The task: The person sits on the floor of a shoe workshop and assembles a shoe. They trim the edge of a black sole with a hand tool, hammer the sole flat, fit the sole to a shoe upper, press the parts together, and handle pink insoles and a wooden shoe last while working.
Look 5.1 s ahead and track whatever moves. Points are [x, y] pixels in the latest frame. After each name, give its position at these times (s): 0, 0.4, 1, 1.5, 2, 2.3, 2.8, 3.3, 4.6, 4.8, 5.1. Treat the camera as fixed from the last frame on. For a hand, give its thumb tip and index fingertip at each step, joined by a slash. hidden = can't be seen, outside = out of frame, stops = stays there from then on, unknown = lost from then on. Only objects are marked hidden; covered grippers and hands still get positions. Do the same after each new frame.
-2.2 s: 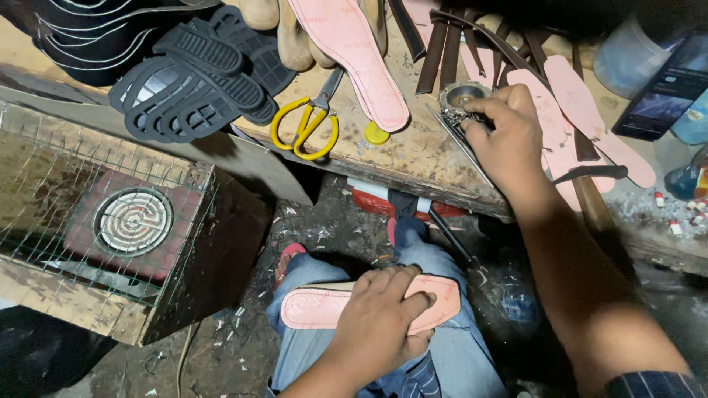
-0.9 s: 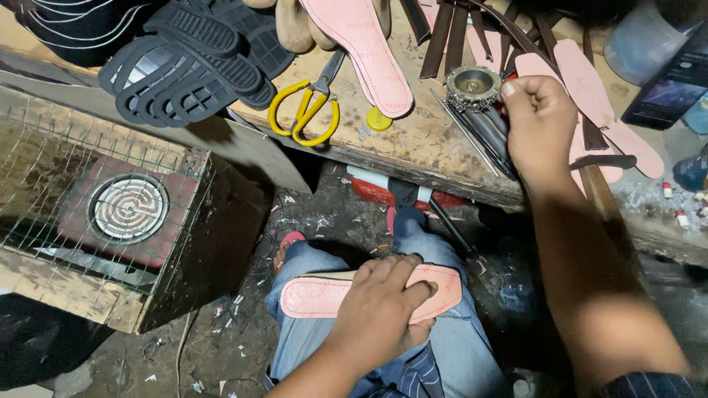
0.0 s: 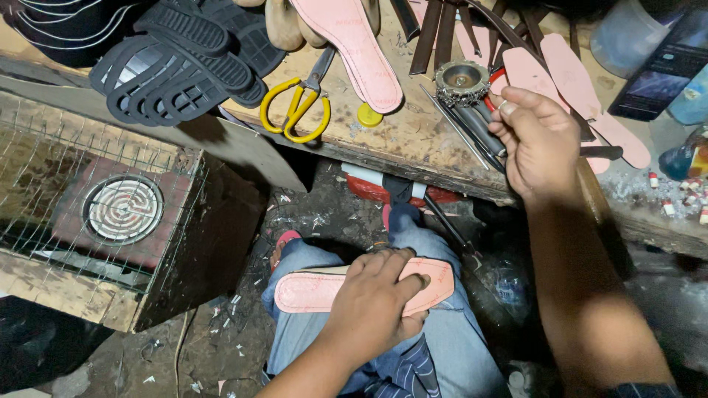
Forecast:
wooden-handled cobbler's hammer: [593, 193] [593, 193] [593, 193] [593, 193] [593, 193] [593, 193] [593, 193] [593, 193] [481, 327] [532, 303] [585, 215]
left hand: [419, 319]/[424, 280] [416, 323]/[422, 285] [420, 332]/[415, 283] [417, 329]/[412, 293] [418, 327]/[413, 294] [419, 329]/[413, 293] [418, 325]/[412, 290] [417, 329]/[413, 296] [414, 323]/[409, 280] [417, 326]/[408, 284] [414, 335]/[411, 293]
right hand: [510, 107]/[506, 94] [488, 233]/[483, 223] [461, 294]/[458, 288] [474, 294]/[475, 289] [437, 304]/[438, 297] [436, 302]/[438, 296] [428, 297]/[431, 292] [468, 286]/[479, 263] [478, 363]/[492, 352] [517, 338]/[531, 324] [574, 251]/[612, 219]

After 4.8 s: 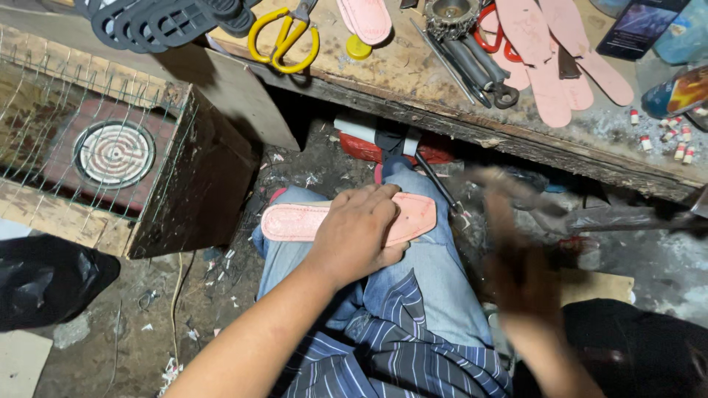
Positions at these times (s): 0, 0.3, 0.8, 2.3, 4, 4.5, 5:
wooden shoe last with pink insole: [348, 220] [348, 221] [343, 204] [376, 238] [84, 199] [78, 178] [75, 149]
wooden-handled cobbler's hammer: [509, 232] [564, 147] [566, 133] stops
left hand: [399, 249]/[391, 210] [396, 257]/[394, 217] [383, 230]/[388, 190] [320, 289]/[333, 260] [58, 235]/[73, 225] [57, 212]/[59, 210] [37, 179]/[42, 169]
right hand: [493, 263]/[507, 252] [551, 183]/[588, 148] [469, 225]/[475, 194] [453, 191]/[443, 187] unknown

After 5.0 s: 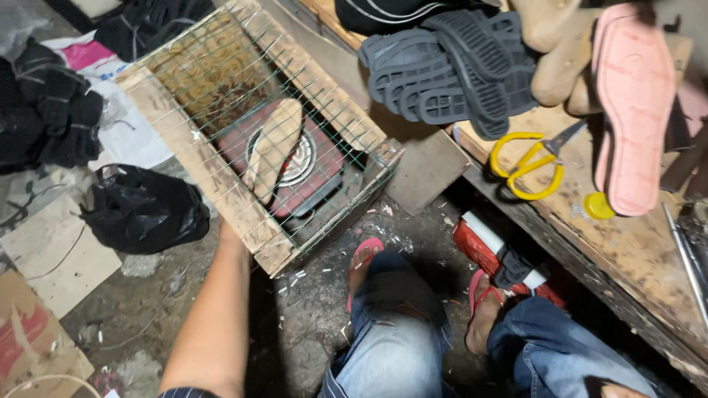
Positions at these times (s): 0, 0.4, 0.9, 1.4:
wooden shoe last with pink insole: [272, 151] [259, 172] [164, 294] [470, 368]
left hand: [235, 166]/[237, 154] [225, 195]/[225, 191] [166, 289]/[183, 264] [385, 365]/[409, 337]
right hand: [592, 364]/[591, 372] [602, 371]/[599, 376] [590, 388]/[579, 377] outside

